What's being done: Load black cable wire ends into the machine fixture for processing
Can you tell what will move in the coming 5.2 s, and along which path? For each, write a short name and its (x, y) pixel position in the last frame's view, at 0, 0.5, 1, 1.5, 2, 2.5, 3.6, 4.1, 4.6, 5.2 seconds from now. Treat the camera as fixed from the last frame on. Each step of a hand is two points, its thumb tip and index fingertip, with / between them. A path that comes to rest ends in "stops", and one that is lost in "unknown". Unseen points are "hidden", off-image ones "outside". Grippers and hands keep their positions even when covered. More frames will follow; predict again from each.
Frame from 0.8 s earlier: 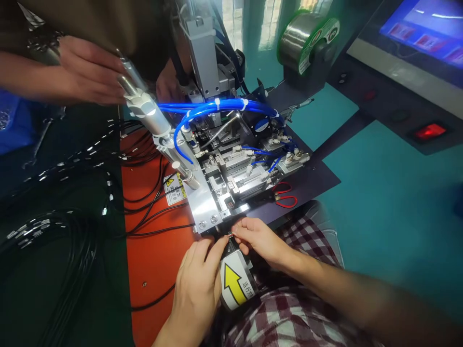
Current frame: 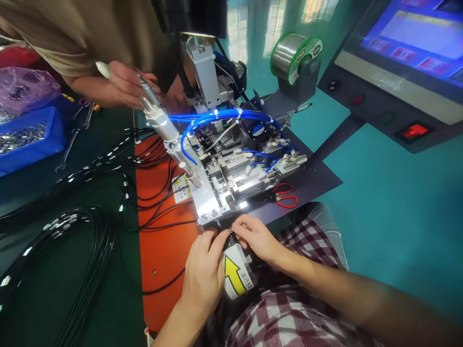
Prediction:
black cable with stripped wire ends: (161, 288) (160, 287) (158, 288) (159, 289) (182, 279) (182, 279) (155, 277) (179, 235) (169, 245) (169, 245)
black cable with stripped wire ends: hidden hidden hidden hidden hidden hidden hidden hidden outside (158, 322)
left hand: (216, 248)/(229, 230) (213, 249)/(226, 235) (208, 257)/(219, 239) (213, 251)/(225, 233) outside/(124, 342) outside (191, 280)/(197, 250) (149, 275)/(157, 257) outside (142, 320)/(148, 300)
right hand: (228, 223)/(237, 231) (236, 215)/(236, 231) (233, 223)/(237, 231) (230, 221)/(236, 231) (258, 228)/(257, 229) (252, 278)/(257, 267) (271, 220)/(268, 229) (289, 239)/(285, 244) unknown

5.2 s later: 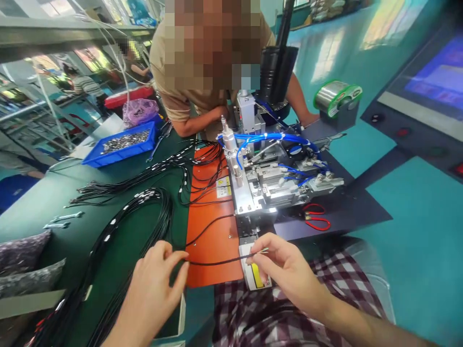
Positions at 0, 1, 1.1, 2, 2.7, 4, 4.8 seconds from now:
black cable with stripped wire ends: (206, 263) (208, 241) (208, 241) (206, 244) stops
left hand: (194, 262)/(196, 253) (256, 246)/(256, 230) (256, 246)/(256, 230) (257, 240)/(258, 250) (262, 246)/(261, 253) (257, 243)/(256, 249) (257, 242)/(257, 248)
right hand: (251, 255)/(252, 257) (262, 237)/(264, 249) (259, 240)/(263, 252) (263, 244)/(265, 250) (265, 248)/(268, 255) (258, 244)/(260, 248) (260, 242)/(261, 247)

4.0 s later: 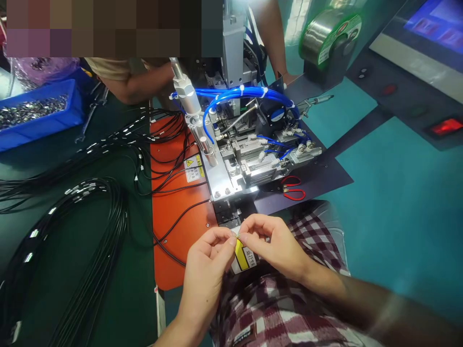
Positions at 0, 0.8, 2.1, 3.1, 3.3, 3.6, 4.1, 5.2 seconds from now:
left hand: (236, 235)/(235, 241) (237, 233)/(237, 239) (226, 222)/(233, 213) stops
right hand: (238, 236)/(240, 240) (240, 232)/(241, 238) (240, 207)/(247, 214) stops

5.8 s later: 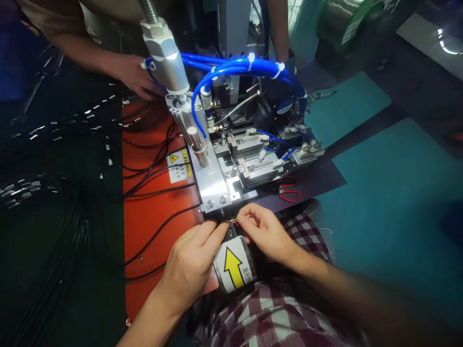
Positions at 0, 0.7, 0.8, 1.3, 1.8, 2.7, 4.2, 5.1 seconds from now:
left hand: (218, 237)/(228, 224) (219, 238)/(228, 224) (218, 238)/(228, 224) (218, 238)/(228, 224) (218, 237)/(228, 225) (218, 236)/(227, 225) (217, 239)/(230, 222) (195, 271)/(196, 238)

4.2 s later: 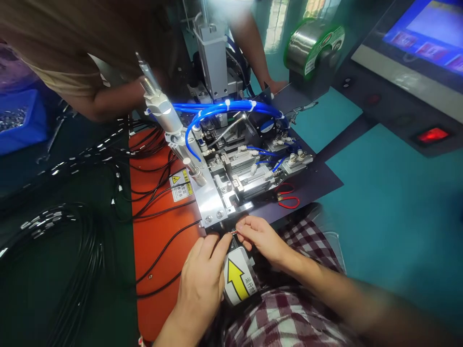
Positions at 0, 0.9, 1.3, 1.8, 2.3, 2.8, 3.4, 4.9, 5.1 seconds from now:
black cable with stripped wire ends: (158, 290) (149, 298) (147, 289) (127, 290) (167, 262) stops
black cable with stripped wire ends: hidden hidden hidden hidden outside (173, 312) (213, 338) outside outside
left hand: (219, 252)/(230, 235) (201, 285)/(200, 252) (195, 281)/(200, 250) (180, 249)/(190, 232) outside (144, 310)/(152, 294) outside/(202, 324) (246, 283)/(238, 262) (245, 282)/(240, 260)
right hand: (233, 224)/(239, 234) (233, 227)/(243, 237) (242, 222)/(244, 233) (295, 237)/(290, 236) unknown

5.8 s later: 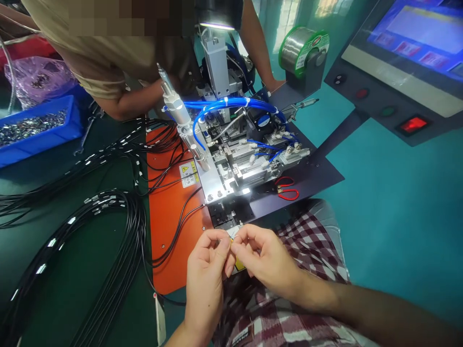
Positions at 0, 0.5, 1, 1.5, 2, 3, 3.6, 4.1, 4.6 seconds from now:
left hand: (230, 234)/(228, 242) (230, 237)/(232, 245) (229, 237)/(228, 243) (233, 242)/(232, 246) (242, 246)/(236, 247) (233, 241)/(233, 240) (233, 238)/(232, 244) (233, 240)/(234, 241) (237, 237)/(236, 246)
right hand: (232, 244)/(237, 253) (238, 233)/(243, 241) (237, 242)/(240, 244) (245, 240)/(246, 246) (244, 239)/(250, 250) (238, 242)/(238, 246) (239, 245)/(239, 247) (236, 237)/(242, 244) (239, 238)/(247, 244)

